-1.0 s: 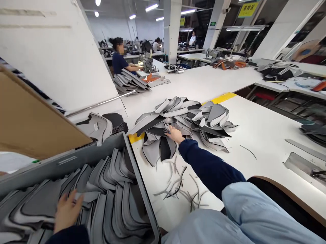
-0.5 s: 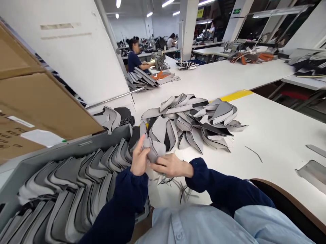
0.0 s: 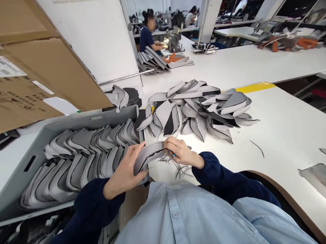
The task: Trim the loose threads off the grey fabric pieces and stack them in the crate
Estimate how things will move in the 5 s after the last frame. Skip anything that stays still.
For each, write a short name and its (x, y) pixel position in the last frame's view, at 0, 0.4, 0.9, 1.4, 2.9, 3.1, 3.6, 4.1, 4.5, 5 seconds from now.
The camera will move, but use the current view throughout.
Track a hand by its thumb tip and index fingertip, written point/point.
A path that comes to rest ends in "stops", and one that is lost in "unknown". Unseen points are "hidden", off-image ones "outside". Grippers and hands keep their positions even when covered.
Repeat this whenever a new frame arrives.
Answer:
small thread snips: (171, 155) (175, 165) (166, 165) (166, 162) (154, 169) (149, 168) (170, 146) (169, 142) (168, 138) (160, 140)
grey fabric piece: (149, 155) (161, 185) (158, 183) (159, 183) (153, 182) (151, 181) (110, 132) (88, 138) (89, 135) (93, 138)
left hand: (145, 163)/(146, 143) (144, 171)/(149, 173) (142, 166)/(142, 174) (143, 164)/(144, 172) (142, 185)/(157, 173) (145, 186)/(157, 172) (89, 141)/(94, 140) (89, 139)/(87, 140) (94, 134)/(94, 138) (136, 118)/(140, 110)
right hand: (169, 149)/(163, 151) (166, 171)/(167, 171) (167, 169)/(162, 157) (167, 166)/(165, 161) (155, 173)/(154, 163) (149, 173)/(150, 165) (169, 146)/(169, 144) unknown

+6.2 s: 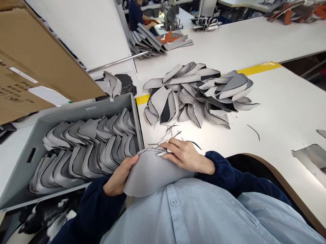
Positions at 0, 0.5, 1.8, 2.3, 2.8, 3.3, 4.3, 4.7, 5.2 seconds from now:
small thread snips: (164, 152) (162, 149) (152, 153) (151, 151) (150, 152) (147, 159) (156, 132) (180, 137) (178, 139)
grey fabric piece: (154, 173) (153, 172) (153, 169) (153, 168) (151, 168) (149, 171) (145, 163) (108, 131) (79, 126)
left hand: (141, 153)/(140, 164) (139, 156)/(140, 170) (144, 163)/(155, 161) (138, 168)/(154, 154) (138, 166)/(153, 151) (139, 170)/(155, 159) (134, 147)/(149, 152) (94, 138)/(98, 136) (82, 126)/(78, 127)
right hand: (164, 157)/(161, 146) (163, 153)/(160, 148) (153, 156)/(153, 149) (153, 154)/(154, 147) (152, 155)/(153, 147) (150, 162)/(149, 151) (155, 135)/(151, 131) (180, 137)/(181, 138) unknown

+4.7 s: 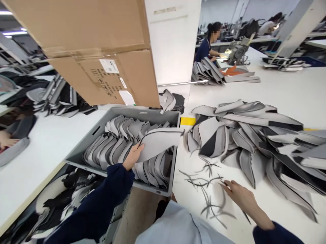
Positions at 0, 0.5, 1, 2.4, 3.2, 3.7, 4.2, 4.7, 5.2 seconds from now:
small thread snips: (223, 184) (219, 184) (215, 185) (208, 180) (222, 211) (220, 207) (216, 205) (204, 208) (195, 211)
grey fabric piece: (159, 143) (135, 124) (139, 124) (146, 129) stops
grey fabric piece: (192, 141) (192, 141) (192, 141) (201, 194) (195, 223) (197, 222) (203, 222) (202, 229) (200, 231)
left hand: (146, 143)/(148, 142) (136, 125)/(133, 124) (138, 132)/(135, 131) (185, 180)/(195, 164) (199, 202)/(188, 211) (201, 208)/(193, 219) (200, 212)/(209, 201) (199, 193)/(213, 216) (198, 181)/(196, 222)

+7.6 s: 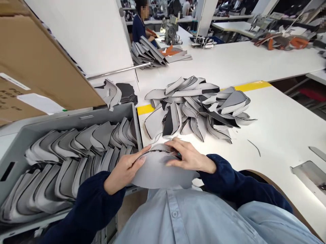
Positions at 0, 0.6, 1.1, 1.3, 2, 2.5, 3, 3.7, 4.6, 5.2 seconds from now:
small thread snips: hidden (170, 174) (169, 173) (167, 174) (164, 175) (160, 184) (153, 186) (154, 142) (163, 139) hidden
grey fabric piece: (162, 169) (158, 200) (162, 201) (162, 199) (166, 189) (164, 196) (158, 196) (145, 167) (107, 129) (114, 132)
left hand: (145, 156)/(151, 146) (146, 179)/(145, 192) (148, 183)/(149, 195) (151, 184)/(150, 198) (152, 184)/(159, 177) (155, 199)/(165, 182) (151, 206)/(156, 194) (140, 164)/(145, 160) (101, 138)/(99, 137) (108, 135)/(103, 137)
right hand: (167, 159)/(163, 145) (170, 183)/(164, 166) (173, 180)/(167, 171) (171, 179)/(165, 170) (168, 181)/(162, 171) (163, 190)/(160, 177) (155, 192)/(152, 178) (150, 147)/(149, 140) (159, 139)/(161, 142) (160, 125)/(159, 125)

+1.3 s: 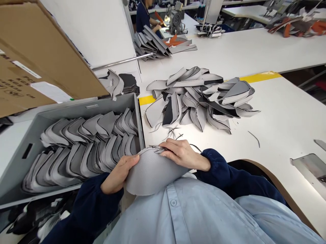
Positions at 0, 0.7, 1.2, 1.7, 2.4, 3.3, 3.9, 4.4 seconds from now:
small thread snips: (159, 150) (156, 151) (152, 158) (146, 160) (151, 126) (161, 126) hidden hidden
grey fabric piece: (154, 171) (159, 165) (156, 171) (151, 170) (141, 148) (110, 117) (116, 121) (109, 124)
left hand: (143, 156)/(143, 169) (145, 157)/(153, 155) (148, 170)/(158, 159) (143, 175)/(149, 167) (136, 143)/(142, 142) (104, 124)/(103, 124) (111, 124)/(106, 125) (102, 127)/(95, 126)
right hand: (162, 153)/(158, 148) (158, 154)/(155, 148) (154, 162)/(153, 153) (148, 164)/(146, 154) (147, 130)/(147, 125) (157, 126)/(159, 129) (159, 114)/(159, 115) (152, 110)/(150, 108)

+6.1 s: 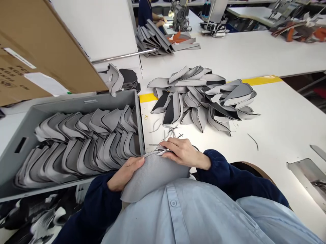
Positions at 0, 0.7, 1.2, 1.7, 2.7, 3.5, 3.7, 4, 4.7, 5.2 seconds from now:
small thread snips: (163, 152) (164, 153) (162, 155) (160, 159) (142, 133) (179, 114) (179, 106) (168, 109) (172, 144) (165, 151)
grey fabric piece: (152, 176) (154, 176) (157, 172) (158, 173) (148, 156) (117, 118) (112, 113) (114, 116) stops
grey and black fabric piece: (173, 110) (173, 110) (173, 110) (173, 110) (173, 110) (173, 110) (172, 109) (163, 110) (164, 162) (155, 172)
left hand: (148, 159)/(147, 171) (152, 169)/(159, 155) (148, 173)/(160, 150) (138, 183)/(164, 156) (126, 158)/(139, 137) unknown
right hand: (163, 156)/(159, 145) (167, 157)/(164, 149) (164, 159)/(163, 151) (160, 166)/(160, 154) (144, 134)/(141, 131) (175, 115)/(178, 112) (178, 109)/(181, 102) (167, 110)/(165, 113) (164, 148)/(168, 151) (166, 156)/(164, 147)

